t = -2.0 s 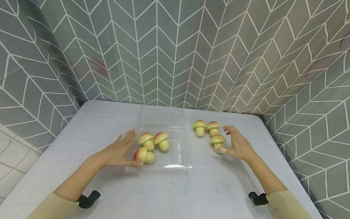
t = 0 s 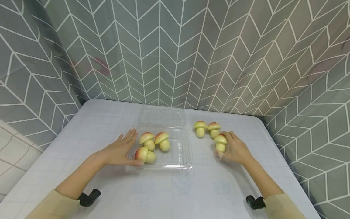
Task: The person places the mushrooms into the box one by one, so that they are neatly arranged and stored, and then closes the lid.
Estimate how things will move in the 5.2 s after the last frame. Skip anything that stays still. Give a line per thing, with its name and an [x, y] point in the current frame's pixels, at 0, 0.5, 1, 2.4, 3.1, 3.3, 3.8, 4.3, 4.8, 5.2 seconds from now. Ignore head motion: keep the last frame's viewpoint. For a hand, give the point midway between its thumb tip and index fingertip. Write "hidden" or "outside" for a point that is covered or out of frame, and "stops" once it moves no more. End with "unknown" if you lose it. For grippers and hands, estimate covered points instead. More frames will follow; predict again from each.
yellow toy mushroom with red-tipped cap: [220, 143] [218, 137] [210, 133] [181, 137] [170, 142] [167, 144] [162, 148] [160, 151] [161, 154] [162, 155]
right hand: [219, 144] [216, 140] [207, 136] [177, 140] [167, 145] [164, 147] [158, 151] [157, 154] [158, 157] [161, 157]

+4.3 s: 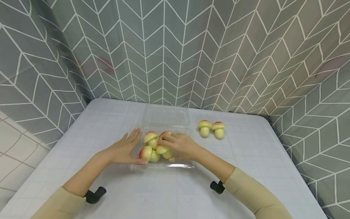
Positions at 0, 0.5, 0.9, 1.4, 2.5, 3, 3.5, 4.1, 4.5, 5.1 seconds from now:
right hand: [161, 153] [162, 156] [165, 156] [169, 151] [189, 138] [202, 131] [208, 128] [206, 128] [203, 129] [202, 131]

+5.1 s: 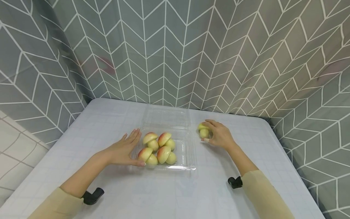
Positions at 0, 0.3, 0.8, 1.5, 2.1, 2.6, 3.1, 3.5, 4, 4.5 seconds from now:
yellow toy mushroom with red-tipped cap: [204, 130] [204, 132] [205, 134] [206, 129] [193, 128] [185, 136] [181, 144] [180, 149] [180, 150] [180, 153]
right hand: [202, 132] [202, 135] [203, 135] [204, 131] [191, 130] [183, 138] [180, 147] [179, 153] stops

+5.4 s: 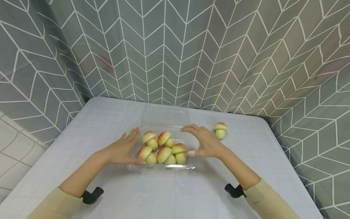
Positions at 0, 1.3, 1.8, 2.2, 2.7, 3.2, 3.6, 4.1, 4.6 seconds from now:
right hand: [182, 143] [212, 132] [221, 131] [223, 130] [223, 130] [220, 129] [219, 129] [218, 130] [218, 132]

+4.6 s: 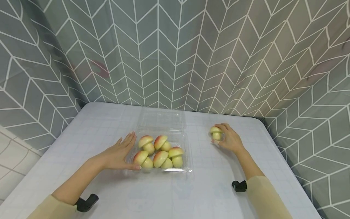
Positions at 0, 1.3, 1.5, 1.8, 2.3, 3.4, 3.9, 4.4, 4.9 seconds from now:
yellow toy mushroom with red-tipped cap: [216, 133] [212, 132] [211, 129] [206, 127] [197, 125] [177, 133] [178, 134] [178, 136] [175, 140]
right hand: [214, 134] [209, 134] [208, 132] [203, 129] [194, 127] [175, 135] [174, 136] [176, 137] [174, 141]

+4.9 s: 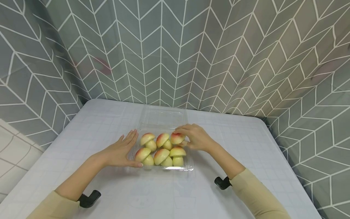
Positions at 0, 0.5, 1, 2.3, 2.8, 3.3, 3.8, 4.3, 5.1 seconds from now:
clear plastic hinged box lid: [164, 116] [164, 116] [164, 116] [164, 116] [164, 116] [164, 116] [164, 105] [163, 123] [162, 146]
right hand: [176, 139] [177, 141] [178, 137] [188, 122] [185, 118] [186, 117] [190, 117] [193, 133] [192, 149]

